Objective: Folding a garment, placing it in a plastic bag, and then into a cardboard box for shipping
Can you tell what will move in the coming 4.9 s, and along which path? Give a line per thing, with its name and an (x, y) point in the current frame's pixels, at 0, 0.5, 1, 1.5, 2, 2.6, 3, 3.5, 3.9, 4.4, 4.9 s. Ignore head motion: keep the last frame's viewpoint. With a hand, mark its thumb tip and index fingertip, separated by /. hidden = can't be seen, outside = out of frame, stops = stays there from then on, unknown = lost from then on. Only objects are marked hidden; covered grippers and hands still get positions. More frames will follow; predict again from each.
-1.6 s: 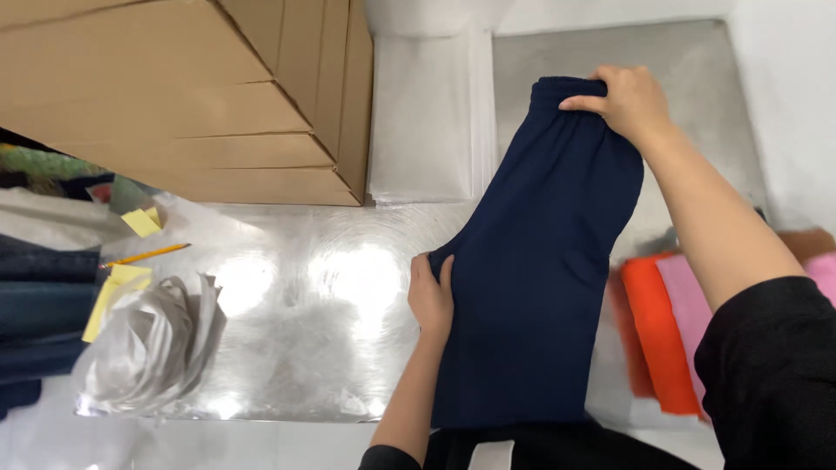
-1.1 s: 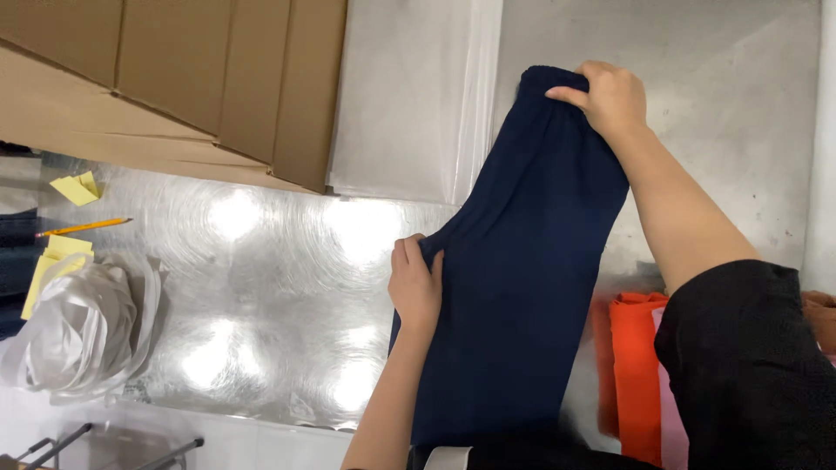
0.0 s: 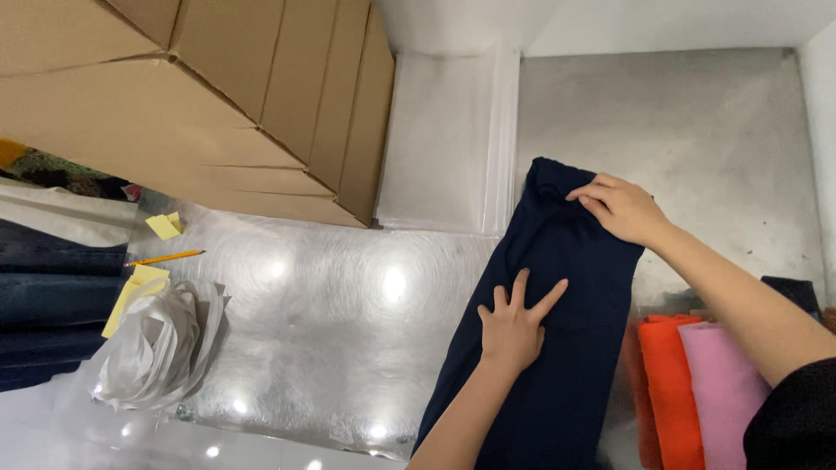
navy blue pants: (549, 313) (550, 319) (553, 336) (550, 338) (550, 343) (549, 355) (533, 370) (525, 390) (531, 386) (535, 378) (527, 377)
left hand: (538, 331)/(564, 280) (537, 328)/(548, 300) (545, 332)/(556, 282) (562, 263)/(547, 231) (541, 263)/(532, 231) (512, 241)/(510, 265) (505, 286)/(485, 284) (497, 339)/(472, 308) (499, 319)/(474, 301) (505, 302)/(489, 295) (491, 311)/(495, 266)
right hand: (580, 198)/(569, 197) (575, 209)/(570, 180) (602, 235)/(563, 195) (622, 244)/(603, 222) (601, 272)/(605, 249) (580, 288)/(578, 263) (584, 321)/(555, 285) (574, 347)/(576, 296) (570, 347)/(561, 288) (590, 339)/(573, 289) (565, 345)/(576, 291)

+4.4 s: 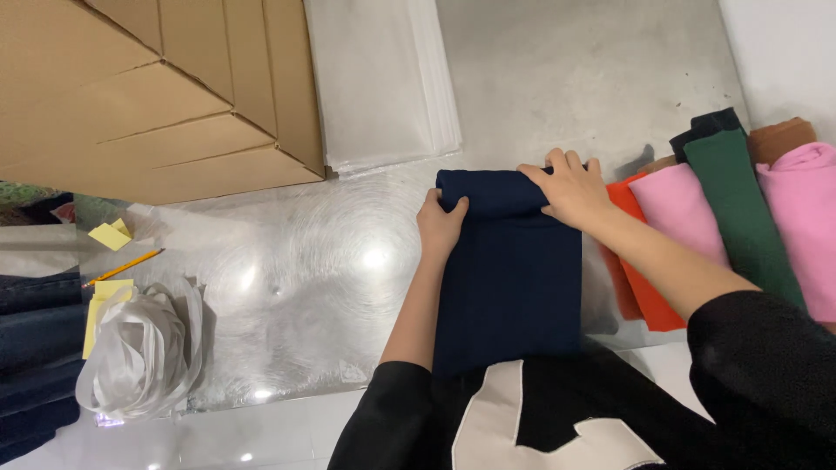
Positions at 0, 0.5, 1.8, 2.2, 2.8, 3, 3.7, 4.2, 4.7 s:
navy blue pants: (509, 258) (503, 260) (505, 295) (465, 270) (448, 264) (448, 270) (452, 283) (455, 304) (453, 301)
left hand: (466, 197)/(451, 199) (457, 214)/(451, 172) (468, 289)/(451, 244) (419, 249)/(409, 207) (388, 222)/(391, 212) (382, 251)/(393, 228) (403, 257)/(386, 204) (405, 272)/(402, 255) (400, 285)/(403, 267)
right hand: (549, 209)/(524, 168) (527, 217)/(528, 170) (537, 293)/(526, 226) (490, 247)/(479, 192) (488, 205)/(450, 184) (481, 235)/(460, 212) (465, 249)/(448, 207) (458, 291)/(446, 251) (471, 265)/(444, 241)

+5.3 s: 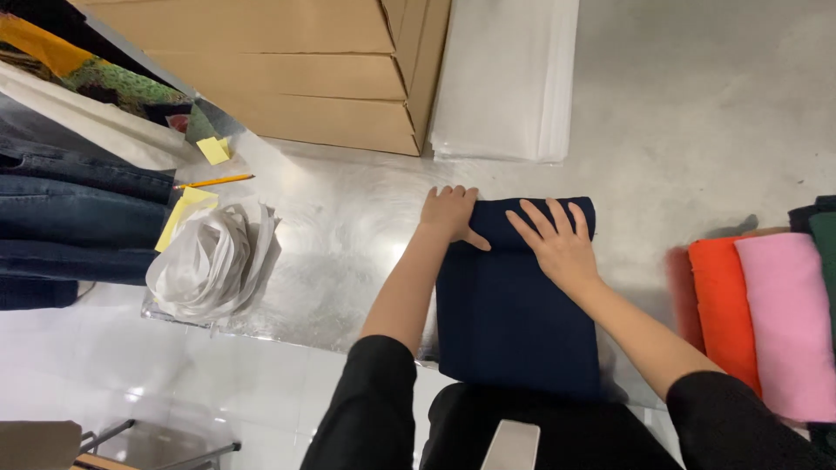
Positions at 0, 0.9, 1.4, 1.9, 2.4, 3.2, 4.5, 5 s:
navy blue pants: (515, 274) (504, 263) (506, 281) (503, 295) (508, 302) (499, 283) (497, 271) (496, 284)
left hand: (489, 253)/(474, 193) (478, 235)/(475, 187) (458, 227)/(467, 220) (483, 267)/(465, 246) (489, 284)/(481, 246) (478, 267)/(478, 239) (467, 246)/(473, 216) (478, 287)/(488, 259)
right hand: (533, 229)/(510, 212) (532, 227)/(527, 183) (525, 256)/(525, 216) (537, 275)/(526, 237) (522, 306)/(530, 245) (512, 271)/(508, 237) (497, 273)/(490, 235) (516, 277)/(499, 249)

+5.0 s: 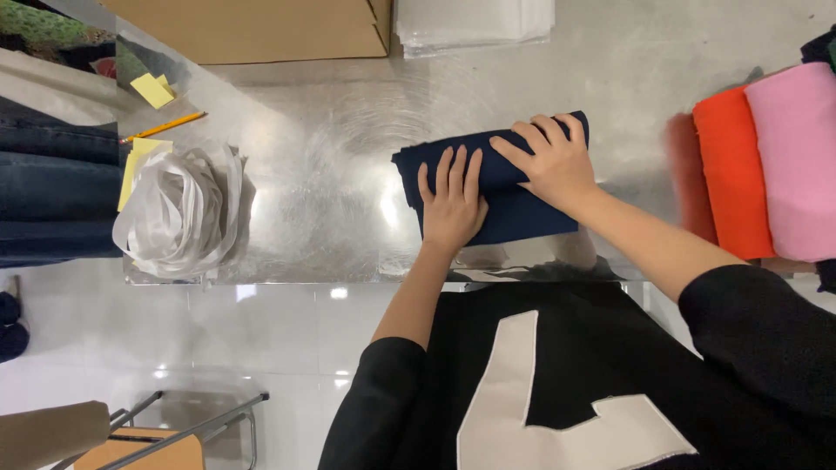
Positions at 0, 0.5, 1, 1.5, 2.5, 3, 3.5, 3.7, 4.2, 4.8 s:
navy blue pants: (494, 176) (497, 179) (497, 203) (407, 173) (255, 184) (245, 176) (233, 195) stops
left hand: (474, 186)/(481, 150) (474, 197)/(490, 131) (488, 235)/(480, 186) (418, 208)/(377, 176) (262, 199)/(202, 189) (274, 189)/(201, 174) (351, 170)/(317, 153) (393, 179)/(363, 158) (484, 198)/(485, 165) (508, 182)/(489, 116)
right hand: (513, 171)/(491, 139) (500, 187)/(509, 162) (519, 224)/(503, 176) (430, 190)/(402, 157) (446, 187)/(442, 158) (448, 175)/(449, 148) (493, 161)/(503, 136) (524, 177)/(534, 153) (547, 170)/(572, 140) (544, 93)/(552, 60)

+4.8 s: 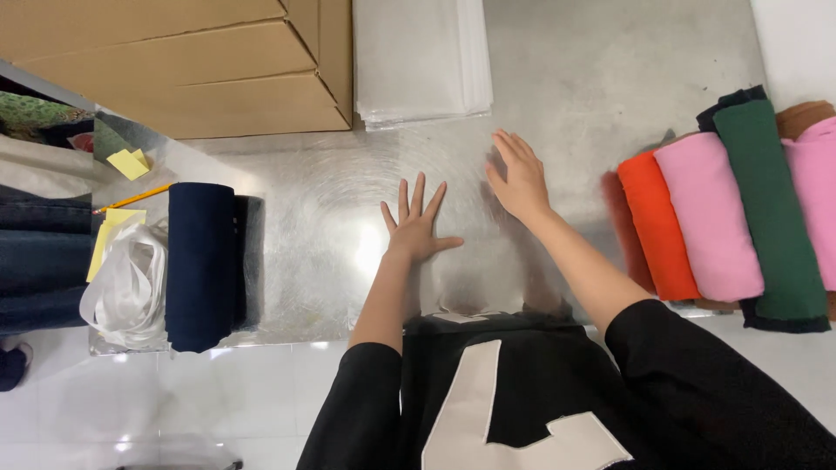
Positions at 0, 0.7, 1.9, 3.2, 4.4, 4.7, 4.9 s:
clear plastic bag: hidden (419, 35) (457, 195) outside outside outside outside
left hand: (465, 242)/(444, 184) (463, 239)/(442, 180) (424, 261)/(416, 260) outside outside outside outside
right hand: (489, 165)/(494, 137) (457, 108)/(460, 99) (505, 175)/(521, 158) outside outside outside outside

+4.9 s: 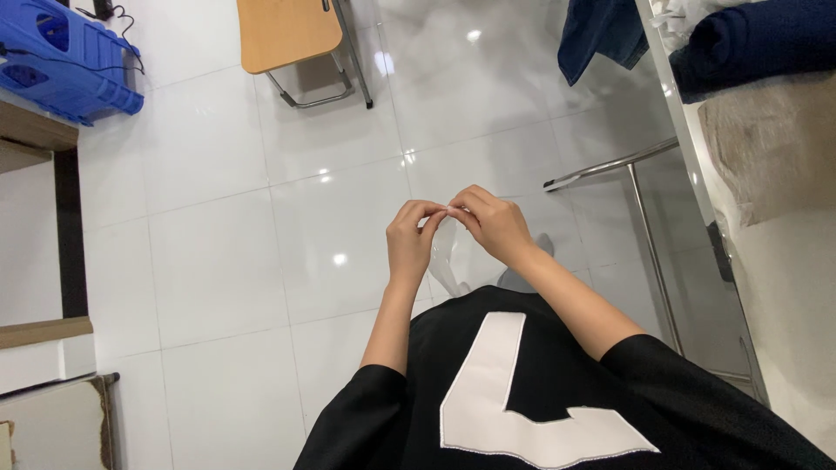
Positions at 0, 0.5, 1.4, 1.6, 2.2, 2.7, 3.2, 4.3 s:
clear plastic bag: (452, 245) (433, 230) (441, 204) (445, 204) (466, 211) (472, 206) (449, 222) (452, 245)
left hand: (444, 213)/(446, 210) (390, 197)/(393, 197) (366, 239)/(345, 219) (414, 229)/(411, 207) (423, 230)/(423, 215) (432, 216)/(433, 218) (434, 225)/(426, 211) (388, 238)/(408, 229)
right hand: (451, 209)/(451, 209) (453, 184)/(456, 183) (487, 153)/(486, 156) (487, 155)/(487, 162) (515, 153)/(512, 159) (545, 162)/(550, 147) (466, 216)/(468, 213) (468, 242)/(465, 239)

